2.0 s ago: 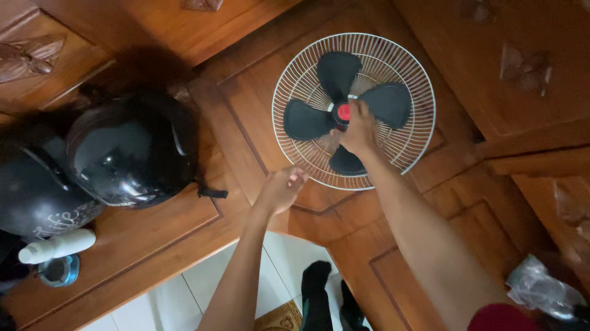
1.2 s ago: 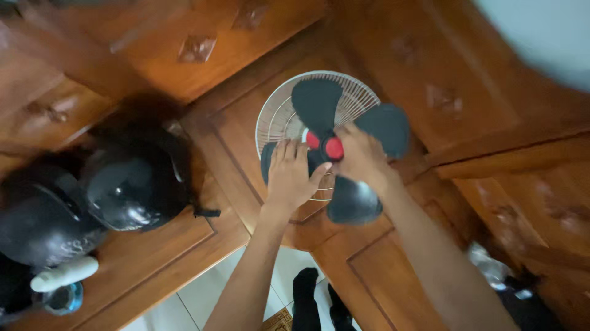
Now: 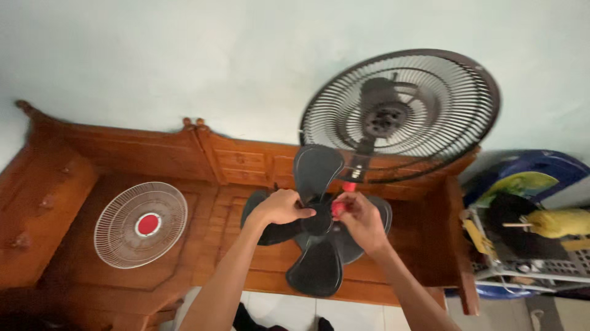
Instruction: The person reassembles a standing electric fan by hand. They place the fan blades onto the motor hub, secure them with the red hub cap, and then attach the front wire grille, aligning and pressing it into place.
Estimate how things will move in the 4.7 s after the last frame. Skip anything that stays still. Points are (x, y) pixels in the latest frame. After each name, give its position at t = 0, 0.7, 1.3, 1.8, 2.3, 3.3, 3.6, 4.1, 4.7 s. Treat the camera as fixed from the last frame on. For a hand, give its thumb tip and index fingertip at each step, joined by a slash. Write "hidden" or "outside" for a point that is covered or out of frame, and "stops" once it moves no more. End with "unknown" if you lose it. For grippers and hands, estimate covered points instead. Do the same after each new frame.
black four-blade fan propeller: (317, 219) (399, 192) (419, 190) (429, 180) (428, 168) (432, 158) (433, 156) (432, 153) (424, 148)
red hub cap: (338, 209) (409, 210) (426, 207) (433, 198) (437, 185) hidden hidden hidden (443, 158)
left hand: (314, 213)/(292, 214) (390, 191)/(384, 180) (373, 153)/(389, 137) (363, 117)/(369, 96) (365, 119)/(373, 100) (363, 121)/(373, 99) (367, 124)/(375, 101) (364, 123)/(374, 100) (403, 146)/(403, 144)
right hand: (342, 210)/(339, 202) (385, 202)/(425, 181) (404, 189)/(443, 184) (411, 180)/(444, 177) (411, 166)/(450, 162) (411, 160)/(452, 154) (411, 157)/(451, 153) (412, 154)/(448, 150) (430, 155)/(441, 153)

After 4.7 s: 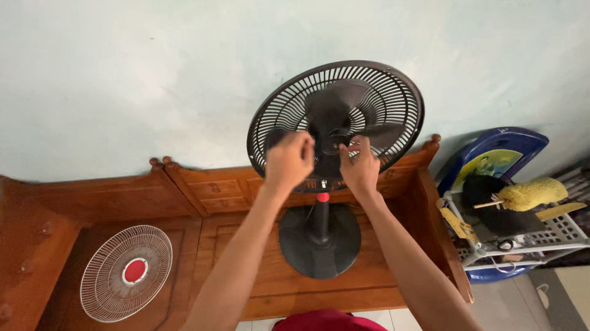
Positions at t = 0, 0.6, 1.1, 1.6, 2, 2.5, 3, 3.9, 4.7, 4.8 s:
red hub cap: (354, 147) (335, 161) (334, 158) (332, 156) hidden hidden hidden hidden hidden hidden
left hand: (309, 143)/(308, 141) (327, 142)/(326, 153) (323, 143)/(324, 156) (326, 142)/(330, 154) (314, 155)/(318, 160) (318, 142)/(316, 133) (306, 157)/(307, 150) (335, 144)/(337, 165) (332, 145)/(335, 156) (330, 147)/(334, 157)
right hand: (342, 147)/(352, 143) (340, 151)/(341, 135) (343, 151)/(338, 135) (336, 149)/(334, 140) (331, 145)/(339, 153) (335, 147)/(340, 150) (337, 148)/(341, 150) (342, 145)/(339, 130) (347, 154)/(347, 139) (348, 152)/(345, 136)

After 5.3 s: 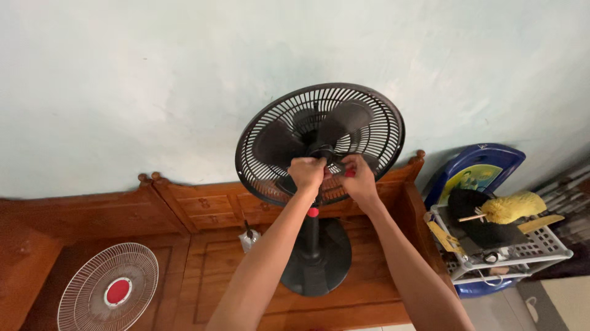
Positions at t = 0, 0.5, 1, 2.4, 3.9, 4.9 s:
black four-blade fan propeller: (321, 154) (320, 153) (323, 151) (338, 154) (324, 153) (324, 151)
red hub cap: (349, 172) (345, 169) (341, 166) (342, 158) (328, 158) (325, 155)
left hand: (325, 157)/(326, 166) (324, 154)/(323, 163) (327, 153)/(325, 160) (319, 181)/(318, 187) (330, 154)/(333, 166) (326, 153)/(329, 162)
right hand: (339, 178)/(345, 162) (345, 167)/(341, 166) (347, 170)/(345, 160) (339, 162)/(347, 153) (334, 155)/(322, 128) (346, 170)/(342, 135)

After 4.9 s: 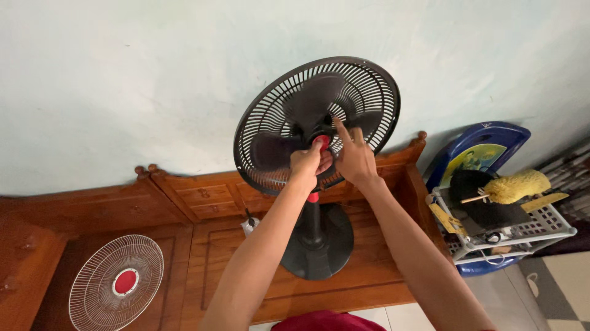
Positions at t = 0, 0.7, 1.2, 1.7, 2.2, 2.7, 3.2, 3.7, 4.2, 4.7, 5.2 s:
left hand: (321, 140)/(325, 149) (320, 151)/(326, 160) (309, 134)/(308, 129) (307, 154)/(299, 141) (315, 140)/(304, 120) (294, 158)/(292, 166) (308, 130)/(304, 137) (307, 127)/(304, 135) (306, 125)/(304, 132) (305, 141)/(308, 147) (318, 132)/(316, 151)
right hand: (342, 157)/(337, 121) (326, 146)/(334, 143) (331, 149)/(330, 137) (324, 145)/(329, 135) (322, 143)/(334, 142) (319, 146)/(333, 143) (328, 141)/(338, 139) (325, 144)/(334, 152) (320, 147)/(335, 131) (333, 135)/(338, 143) (328, 150)/(334, 145)

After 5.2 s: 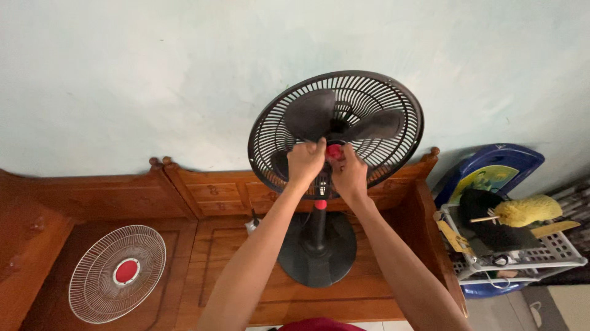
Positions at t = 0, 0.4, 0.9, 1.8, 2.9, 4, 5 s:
black four-blade fan propeller: (335, 146) (322, 144) stops
red hub cap: (335, 152) (322, 150) stops
right hand: (333, 158)/(339, 153) (350, 148)/(348, 141) (358, 146)/(350, 135) (343, 148)/(338, 116) (347, 149)/(346, 132) (338, 145)/(331, 119) (347, 161)/(347, 152)

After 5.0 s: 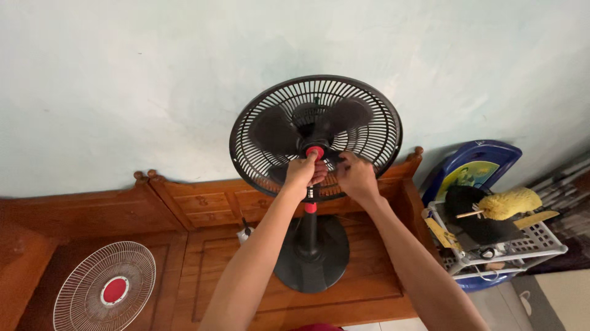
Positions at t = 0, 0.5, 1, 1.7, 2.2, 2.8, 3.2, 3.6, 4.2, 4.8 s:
red hub cap: (314, 153) (314, 152) (321, 150) (325, 148) (325, 152) stops
left hand: (317, 151)/(323, 162) (308, 172)/(312, 169) (269, 158)/(274, 166) (310, 115)/(305, 110) (280, 156)/(280, 159) (280, 142)/(286, 152) (278, 149)/(282, 160) stops
right hand: (341, 164)/(340, 155) (310, 158)/(327, 152) (317, 157)/(322, 152) (323, 147)/(338, 147) (333, 152)/(325, 153) (327, 150)/(326, 163) (321, 150)/(330, 155) (333, 148)/(321, 160) (328, 150)/(317, 165) (327, 153)/(328, 167)

